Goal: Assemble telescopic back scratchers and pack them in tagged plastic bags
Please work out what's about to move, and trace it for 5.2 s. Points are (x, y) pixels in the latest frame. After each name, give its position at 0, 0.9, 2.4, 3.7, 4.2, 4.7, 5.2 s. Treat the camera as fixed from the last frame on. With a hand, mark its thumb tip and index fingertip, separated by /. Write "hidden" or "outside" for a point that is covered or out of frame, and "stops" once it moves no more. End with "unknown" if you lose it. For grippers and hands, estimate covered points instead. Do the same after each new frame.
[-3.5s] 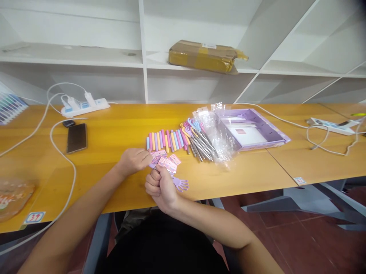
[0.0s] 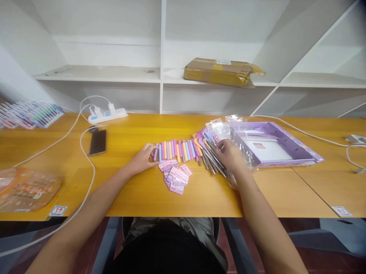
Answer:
telescopic metal rod with purple claw: (216, 154) (219, 150) (218, 153) (243, 138) (257, 138) (198, 144) (190, 145)
purple handle grip: (156, 153) (156, 152) (152, 152) (149, 149) (151, 148) (154, 150) (155, 149)
left hand: (161, 163)/(160, 150) (148, 150)/(150, 146) (154, 155)/(153, 155) (148, 150)/(146, 155) (148, 151)/(149, 152) (152, 151)/(155, 150) (153, 152)/(155, 150)
right hand: (217, 149)/(218, 149) (225, 141)/(226, 145) (214, 144)/(217, 147) (245, 133)/(239, 138) (254, 127)/(249, 134) (206, 134)/(200, 142) (200, 139)/(195, 145)

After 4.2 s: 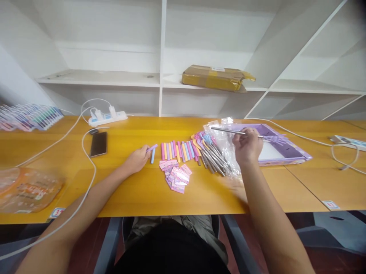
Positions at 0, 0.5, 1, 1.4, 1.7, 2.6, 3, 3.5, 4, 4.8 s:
telescopic metal rod with purple claw: (250, 135) (197, 143) (189, 144) (188, 146) (190, 143) (187, 147) (189, 148) (188, 143) (186, 144) (179, 147)
purple handle grip: (151, 148) (154, 150) (155, 149) (154, 148) (155, 149) (155, 150) (156, 152) (154, 149) (152, 153) (146, 154)
left hand: (148, 151)/(149, 152) (152, 150)/(156, 150) (153, 151)/(155, 151) (153, 151)/(155, 149) (153, 151)/(156, 149) (154, 153)/(158, 151) (155, 154)/(158, 156) (154, 151)/(156, 149) (154, 155)/(154, 153) (152, 154)/(151, 153)
right hand: (247, 125)/(243, 133) (204, 133)/(199, 141) (199, 138)/(193, 144) (196, 140)/(190, 146) (196, 141)/(191, 143) (195, 142)/(191, 146) (195, 143)/(192, 147) (201, 134)/(197, 137) (202, 133)/(203, 136) (194, 140)/(192, 144)

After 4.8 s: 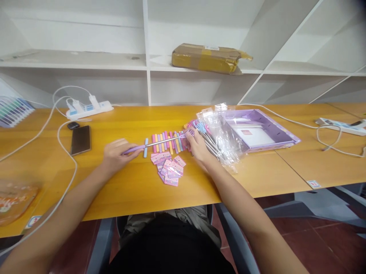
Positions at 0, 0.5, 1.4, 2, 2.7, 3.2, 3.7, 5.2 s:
telescopic metal rod with purple claw: (170, 139) (168, 142) (166, 141) (165, 145) (164, 147) (166, 148) (155, 147) (188, 180)
purple handle grip: (134, 150) (134, 150) (133, 146) (136, 150) (140, 152) (143, 153) (132, 152) (94, 182)
left hand: (141, 150)/(139, 148) (142, 151)/(139, 149) (141, 148)/(136, 146) (144, 151)/(140, 150) (149, 152)/(144, 152) (152, 153)/(147, 153) (139, 153)/(130, 157) (96, 179)/(101, 175)
right hand: (186, 131)/(184, 136) (181, 135)/(182, 141) (180, 135)/(181, 138) (175, 142)/(174, 143) (171, 146)/(170, 146) (171, 147)/(170, 147) (160, 150)/(160, 148) (270, 181)/(255, 176)

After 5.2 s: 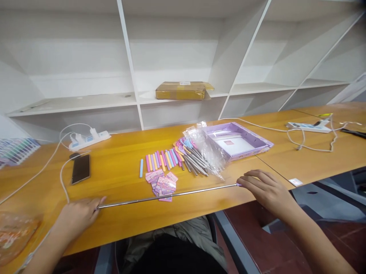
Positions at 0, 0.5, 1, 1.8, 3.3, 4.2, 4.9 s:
telescopic metal rod with purple claw: (180, 194) (193, 196) (191, 199) (175, 182) (186, 180) (189, 189) (171, 201)
purple handle grip: (95, 208) (112, 213) (119, 215) (142, 189) (105, 194) (111, 200) (154, 203)
left hand: (97, 204)/(101, 200) (111, 212)/(109, 216) (112, 214)/(118, 212) (139, 194)/(142, 193) (100, 196)/(105, 194) (105, 204)/(117, 200) (153, 207)/(159, 204)
right hand: (249, 185)/(238, 182) (253, 188)/(247, 184) (253, 193)/(239, 188) (192, 187)/(180, 181) (255, 169)/(241, 167) (250, 184)/(241, 181) (179, 205)/(169, 199)

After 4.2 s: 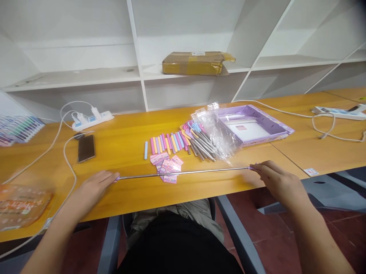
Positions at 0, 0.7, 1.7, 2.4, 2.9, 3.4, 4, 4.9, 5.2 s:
telescopic metal rod with purple claw: (193, 172) (174, 183) (173, 170) (202, 172) (198, 168) (179, 144) (161, 135) (165, 137) (158, 133)
purple handle grip: (115, 179) (158, 183) (114, 173) (117, 178) (118, 177) (145, 160) (146, 144) (152, 151) (149, 150)
left hand: (110, 183)/(121, 179) (156, 187)/(162, 184) (112, 171)/(112, 176) (115, 182)/(117, 180) (112, 182)/(122, 176) (138, 162)/(146, 158) (148, 144)/(150, 149) (154, 151)/(155, 149) (151, 148)/(152, 142)
right hand: (260, 171)/(250, 167) (183, 187)/(172, 180) (219, 170)/(210, 170) (267, 169)/(260, 166) (265, 163)/(257, 163) unknown

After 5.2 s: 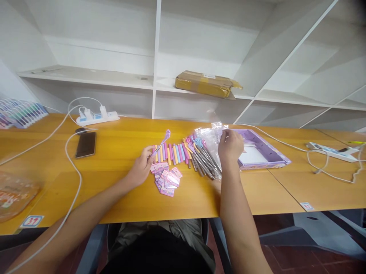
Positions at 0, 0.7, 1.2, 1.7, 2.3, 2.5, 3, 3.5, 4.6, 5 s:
telescopic metal rod with purple claw: (164, 142) (167, 147) (193, 137) (159, 152) (157, 153) (149, 153) (141, 145) (139, 145) (128, 140) (127, 137)
purple handle grip: (152, 157) (155, 163) (178, 157) (171, 158) (169, 159) (166, 159) (162, 156) (161, 156) (151, 157) (145, 151)
clear plastic bag: (224, 143) (164, 162) (140, 139) (121, 134) (132, 138) (130, 138) (115, 132) (119, 136) (133, 143) (129, 139)
left hand: (154, 156)/(155, 150) (166, 169)/(162, 172) (153, 154)/(154, 155) (135, 140)/(134, 145) (154, 154)/(152, 152) (151, 151)/(150, 151) (141, 143)/(140, 144) (147, 147)/(150, 152) (159, 161)/(160, 167) (155, 156)/(155, 160)
right hand: (225, 132)/(221, 132) (168, 152)/(167, 159) (190, 141)/(184, 147) (166, 157)/(166, 162) (164, 160)/(163, 147) (164, 161)/(164, 146) (164, 160)/(166, 164) (163, 160)/(163, 161) (158, 167)/(162, 158) (170, 154)/(164, 149)

